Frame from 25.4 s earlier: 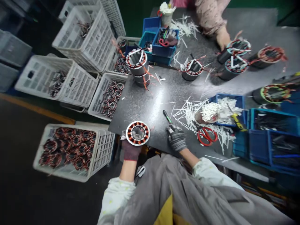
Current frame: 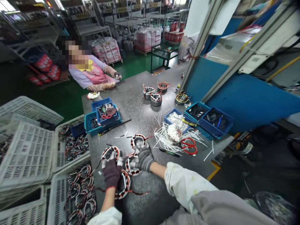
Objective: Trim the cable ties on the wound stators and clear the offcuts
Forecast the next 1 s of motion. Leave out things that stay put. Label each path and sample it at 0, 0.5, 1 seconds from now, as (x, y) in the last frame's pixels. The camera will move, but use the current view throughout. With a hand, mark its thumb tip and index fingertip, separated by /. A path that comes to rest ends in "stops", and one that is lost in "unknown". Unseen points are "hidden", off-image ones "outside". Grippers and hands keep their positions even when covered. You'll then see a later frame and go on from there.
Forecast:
wound stator with white ties and red leads: (111, 157) (118, 162) (120, 163)
left hand: (118, 161)/(116, 154) (122, 166)/(121, 157) unknown

